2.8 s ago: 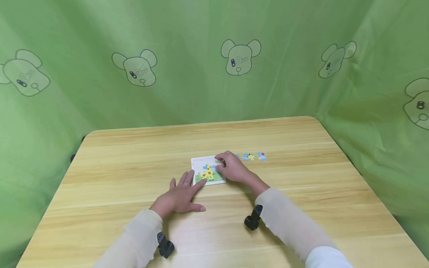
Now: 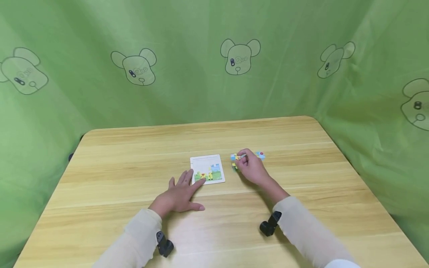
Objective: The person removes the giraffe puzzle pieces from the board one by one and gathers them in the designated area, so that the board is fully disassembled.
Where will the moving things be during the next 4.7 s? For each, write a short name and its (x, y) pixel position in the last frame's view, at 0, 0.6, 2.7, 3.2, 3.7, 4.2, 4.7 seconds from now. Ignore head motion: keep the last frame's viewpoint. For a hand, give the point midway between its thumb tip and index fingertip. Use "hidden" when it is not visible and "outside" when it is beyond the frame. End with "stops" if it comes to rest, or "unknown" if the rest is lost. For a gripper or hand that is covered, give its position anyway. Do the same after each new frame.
yellow giraffe neck puzzle piece: (237, 160) (250, 164) hidden (252, 168) stops
right hand: (246, 159) (260, 161) (237, 161) (225, 166) stops

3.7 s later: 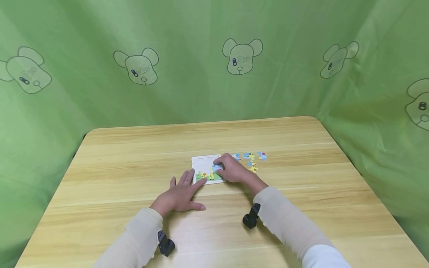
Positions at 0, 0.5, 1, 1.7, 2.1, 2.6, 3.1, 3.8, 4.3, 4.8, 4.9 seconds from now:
light blue sky puzzle piece: (217, 168) (216, 167) (217, 167) (216, 167) (216, 167) (227, 163) (246, 162) (266, 164) stops
right hand: (225, 167) (225, 167) (225, 167) (225, 167) (225, 166) (236, 162) (255, 162) (275, 163) (275, 163) (272, 159) (266, 157)

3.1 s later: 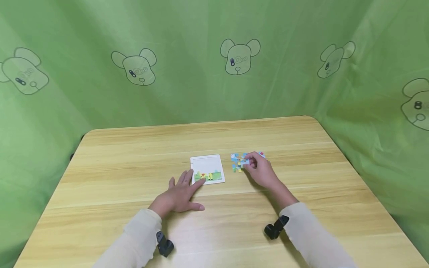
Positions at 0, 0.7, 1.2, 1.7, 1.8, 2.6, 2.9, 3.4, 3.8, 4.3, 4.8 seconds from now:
light blue sky puzzle piece: (245, 162) (264, 164) stops
green corner puzzle piece with giraffe tail: (199, 176) (199, 176) (199, 176) (199, 176) (199, 176) (199, 176) (199, 176) (198, 176) (198, 176) (204, 172) (219, 172)
right hand: (254, 162) (273, 163) (273, 163) (270, 159) (264, 157) (219, 166) (211, 171) (210, 173) (209, 172) (215, 166) (230, 166)

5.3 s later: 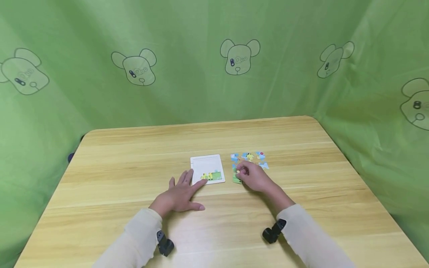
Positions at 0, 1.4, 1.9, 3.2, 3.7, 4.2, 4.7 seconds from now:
right hand: (246, 172) (246, 173) (228, 171) (216, 177) (216, 176) (216, 177) (217, 173)

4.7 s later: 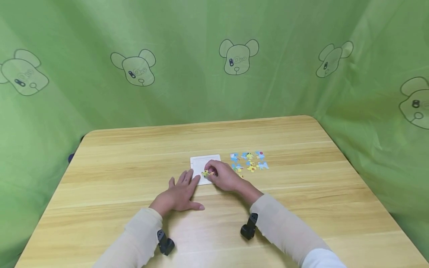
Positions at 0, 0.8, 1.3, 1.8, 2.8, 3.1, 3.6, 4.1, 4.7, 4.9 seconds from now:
yellow and green giraffe legs puzzle piece: (207, 174) (231, 169) (242, 171) (252, 176) stops
right hand: (217, 173) (241, 167) (254, 169) (261, 174) (262, 174) (257, 169) (234, 171) (225, 173) stops

